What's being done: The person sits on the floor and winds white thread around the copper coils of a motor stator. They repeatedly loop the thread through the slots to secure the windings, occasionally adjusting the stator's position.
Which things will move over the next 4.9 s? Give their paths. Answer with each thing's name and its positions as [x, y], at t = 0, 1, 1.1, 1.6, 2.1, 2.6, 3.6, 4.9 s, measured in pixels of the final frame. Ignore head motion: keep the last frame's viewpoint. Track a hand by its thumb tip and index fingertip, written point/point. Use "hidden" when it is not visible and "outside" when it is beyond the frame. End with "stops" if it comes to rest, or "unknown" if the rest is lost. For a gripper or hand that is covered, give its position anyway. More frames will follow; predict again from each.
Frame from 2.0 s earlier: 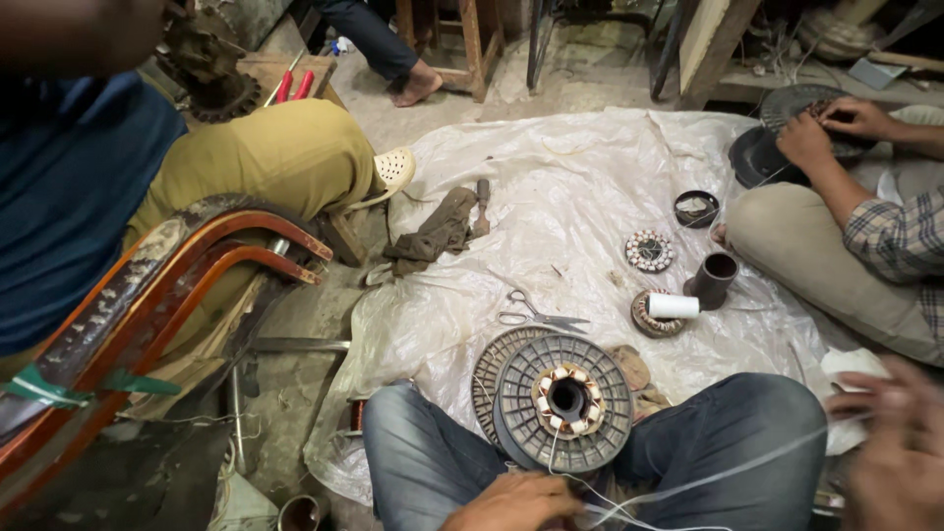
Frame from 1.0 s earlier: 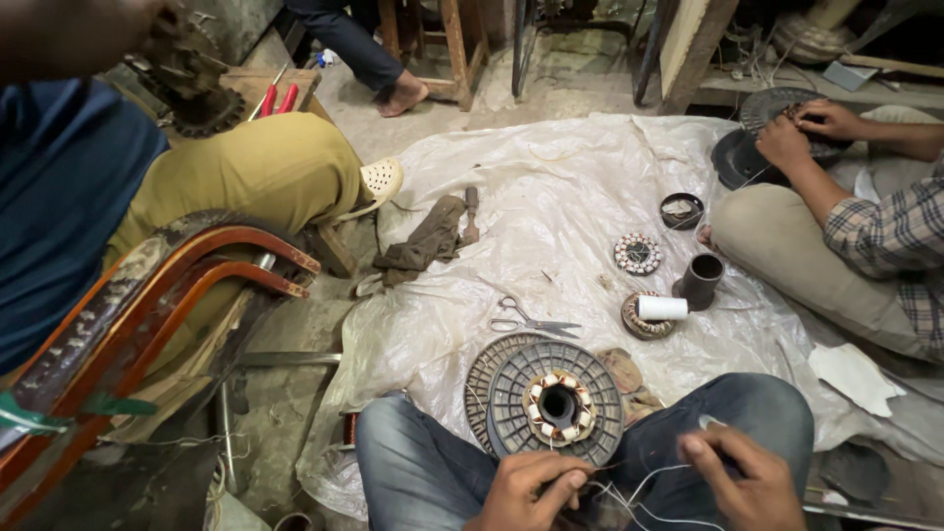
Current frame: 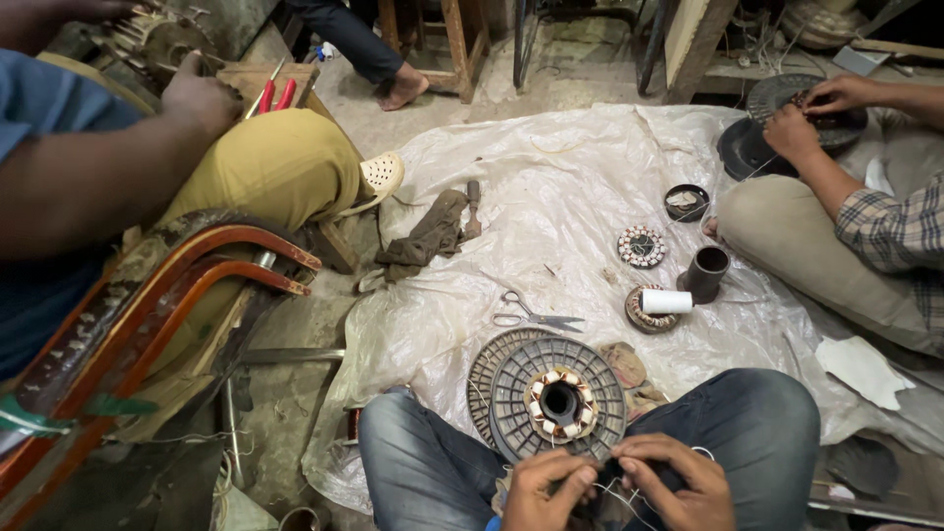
length of white thread: [627, 499] [615, 502] [617, 503] [622, 489] [705, 457] [704, 458] [650, 513] [583, 489]
left hand: [589, 473]/[595, 469] [595, 480]/[584, 474] [594, 480]/[584, 474] [584, 479]/[577, 478] [569, 461]/[552, 452] [551, 446]/[544, 438] [563, 508]/[569, 488] outside
right hand: [630, 464]/[627, 456] [620, 473]/[622, 464] [621, 471]/[622, 462] [615, 442]/[616, 438] [600, 410]/[602, 405] [590, 419]/[590, 411] outside [612, 529]/[595, 497]

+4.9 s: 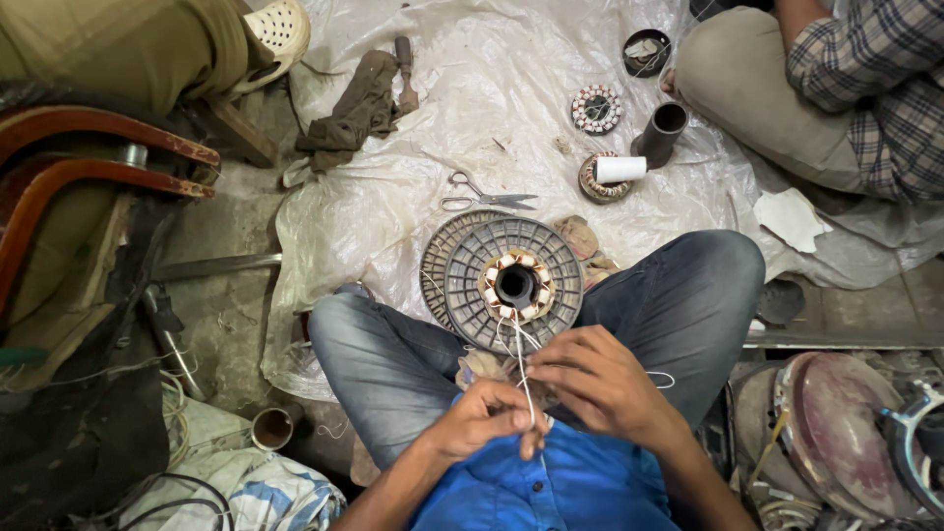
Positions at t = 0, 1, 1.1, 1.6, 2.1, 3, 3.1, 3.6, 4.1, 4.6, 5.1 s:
length of white thread: [522, 369] [607, 353] [592, 353] [663, 288] [601, 313] [654, 270] [655, 270] [655, 272] [670, 277] [682, 294] [653, 296]
left hand: [529, 416]/[544, 427] [514, 400]/[521, 406] [520, 402]/[530, 412] [503, 399]/[511, 401] [506, 408]/[515, 409] [499, 253]/[501, 221] [501, 265]/[508, 241] [504, 329]/[498, 307] [502, 334]/[501, 318] [495, 329]/[498, 312] [501, 325]/[502, 307]
right hand: [550, 400]/[533, 377] [714, 258]/[750, 250] [580, 330]/[594, 297] [871, 237]/[881, 252] [653, 307]/[649, 312] [522, 338]/[527, 329] [526, 329]/[531, 320] [515, 307]/[517, 297] [536, 311]/[546, 281] [868, 281]/[861, 283] [518, 359]/[521, 346]

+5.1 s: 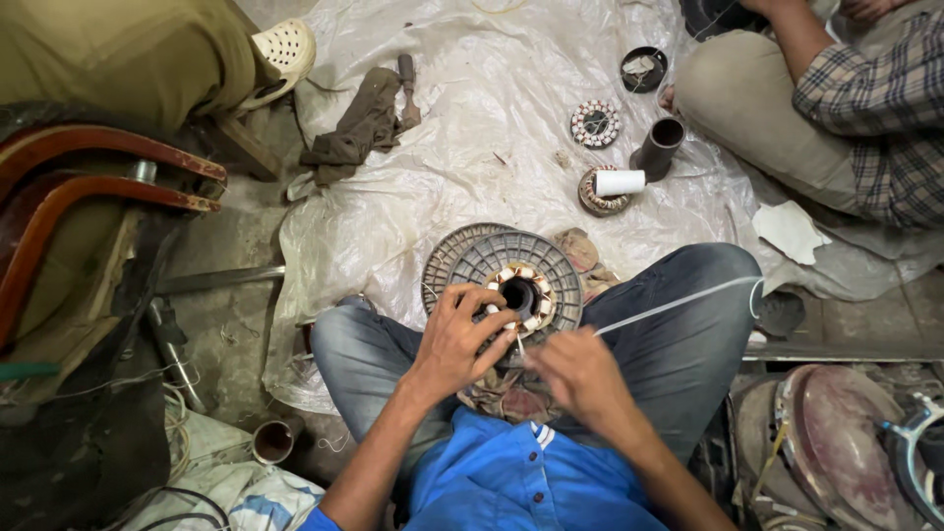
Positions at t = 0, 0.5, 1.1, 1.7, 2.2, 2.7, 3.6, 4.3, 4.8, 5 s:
length of white thread: [664, 307] [662, 332] [641, 343] [653, 349] [665, 352] [673, 353] [673, 325] [695, 323] [681, 333] [668, 340]
left hand: [511, 333]/[513, 315] [516, 345]/[514, 318] [504, 343]/[512, 320] [514, 353]/[512, 335] [515, 349]/[512, 334] [519, 349]/[512, 336] [516, 337]/[514, 315] [519, 316]/[519, 306] [527, 377]/[535, 367] [535, 381]/[539, 369]
right hand: [527, 367]/[530, 354] [518, 382]/[520, 382] [502, 383]/[507, 387] [533, 383]/[525, 389] [554, 368]/[544, 373] [563, 359]/[554, 365] [554, 354]/[545, 360] [579, 381]/[583, 376] [830, 290]/[833, 276] [807, 281]/[809, 268]

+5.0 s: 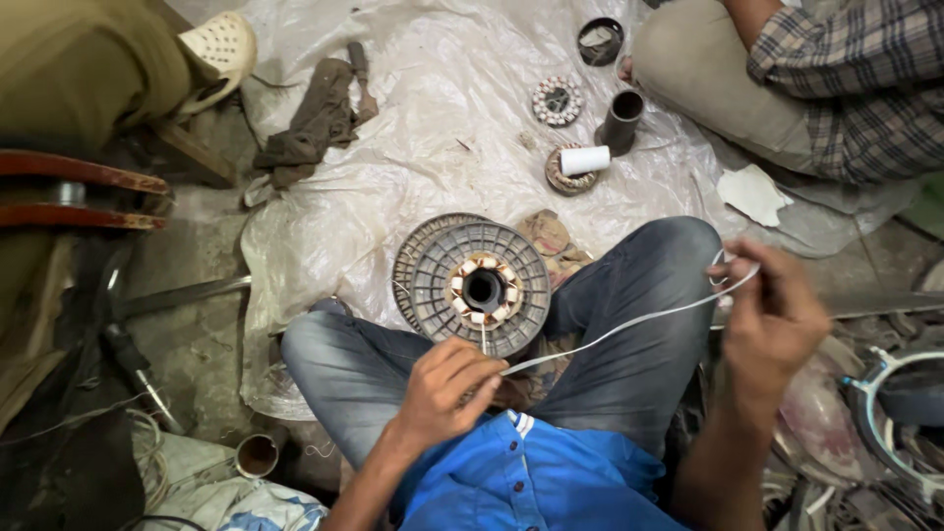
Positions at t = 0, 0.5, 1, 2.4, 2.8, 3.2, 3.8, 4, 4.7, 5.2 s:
copper-wound motor stator: [484, 289] [484, 289] [484, 289] [484, 289] [475, 292] [480, 300] [475, 312] [475, 305] [470, 304] [477, 292]
length of white thread: [619, 327] [607, 309] [584, 346] [617, 281] [611, 287] [617, 297] [623, 301] [614, 303] [604, 304] [614, 293]
metal scissors: hidden hidden hidden hidden hidden hidden outside outside outside [641, 56]
left hand: [494, 379]/[497, 367] [484, 391]/[478, 358] [503, 443]/[484, 437] [460, 339]/[451, 336] [482, 343]/[452, 331] [476, 348]/[464, 346] [479, 346]/[464, 352] [477, 346]/[464, 351] [473, 346]/[460, 348] [471, 339]/[461, 340]
right hand: [743, 261]/[745, 247] [541, 387]/[524, 341] [669, 235]/[672, 222] [605, 96]/[606, 87] [600, 105]/[599, 99] [596, 119]/[597, 113] [610, 93]/[624, 73] [628, 74]/[653, 45] [615, 79]/[625, 67] [651, 38]/[647, 10]

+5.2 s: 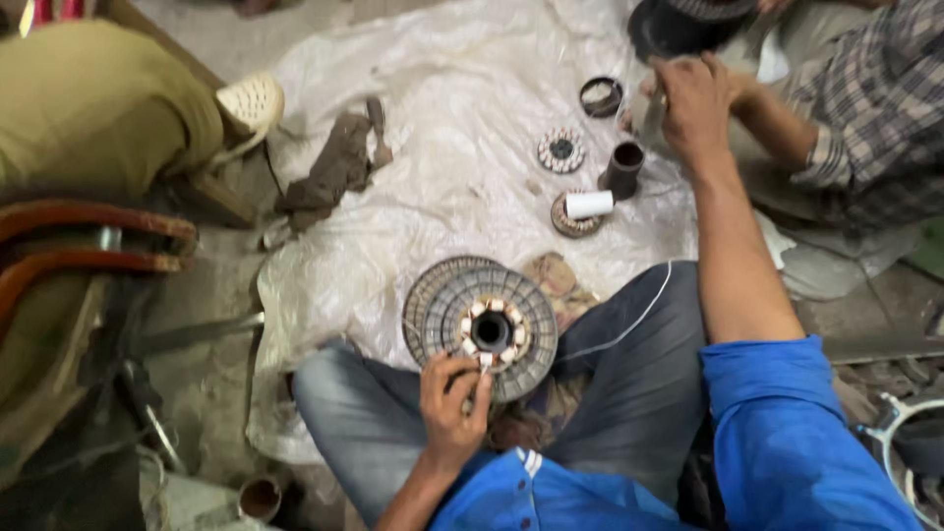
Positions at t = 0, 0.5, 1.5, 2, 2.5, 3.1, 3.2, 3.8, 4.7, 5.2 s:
length of white thread: [627, 332] [637, 326] [650, 307] [651, 305] [654, 304] [639, 331] [637, 326] [623, 343] [447, 324] [428, 329]
metal scissors: [643, 111] [537, 180] [539, 350] [542, 349] [543, 350] [584, 196] [584, 160] [565, 163] [518, 163] [518, 163]
left hand: [486, 376]/[476, 377] [469, 365]/[463, 367] [466, 367]/[462, 372] [469, 368]/[465, 374] [467, 371]/[465, 373] [439, 377]/[436, 383] [452, 383]/[447, 388] [484, 416]/[478, 418] [444, 347]/[442, 345] [431, 349]/[431, 339]
right hand: [656, 89]/[651, 64] [586, 187]/[556, 139] [647, 338]/[574, 305] [648, 339]/[573, 310] [646, 341]/[574, 310] [627, 246]/[621, 202] [616, 204]/[618, 161] [573, 181]/[565, 169] [452, 337]/[419, 321] [448, 347]/[428, 335]

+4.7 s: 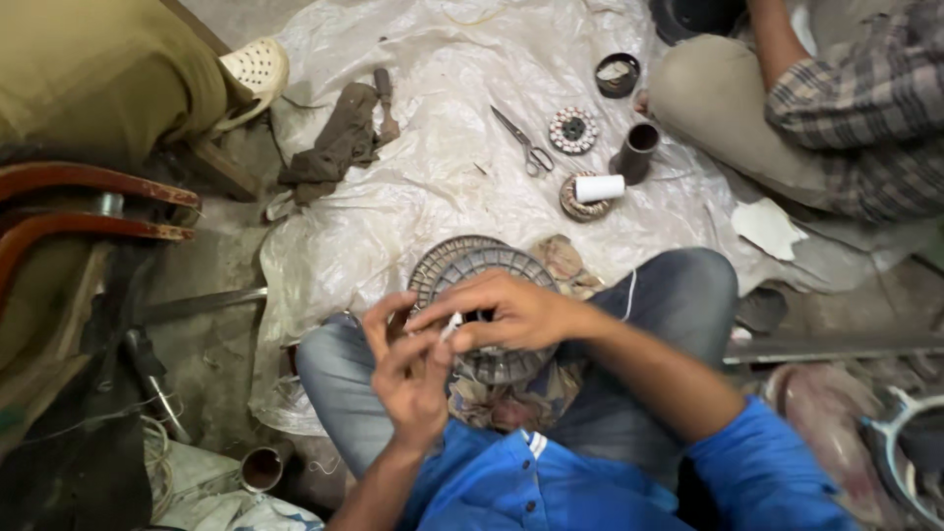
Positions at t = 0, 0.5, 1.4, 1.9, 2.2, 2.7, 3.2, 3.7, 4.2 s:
copper-wound motor stator: [479, 313] [486, 317] [495, 324] [479, 315] [475, 335] [477, 333] [480, 336] [477, 356] [478, 324]
length of white thread: [450, 324] [428, 326] [628, 324] [547, 320] [485, 333] [487, 313] [481, 312] [509, 330] [498, 361]
left hand: [445, 347]/[443, 345] [430, 346]/[431, 336] [504, 366]/[510, 277] [507, 369]/[465, 260] [504, 374]/[458, 301] [514, 362]/[456, 302] [509, 370]/[466, 302] [486, 406]/[465, 372] [494, 366]/[467, 342]
right hand: [456, 341]/[421, 320] [448, 347]/[428, 331] [697, 39]/[695, 30] [565, 295]/[557, 297] [499, 337]/[498, 332] [501, 323]/[499, 315] [495, 320]/[493, 310] [518, 325]/[516, 321] [508, 374]/[513, 366]

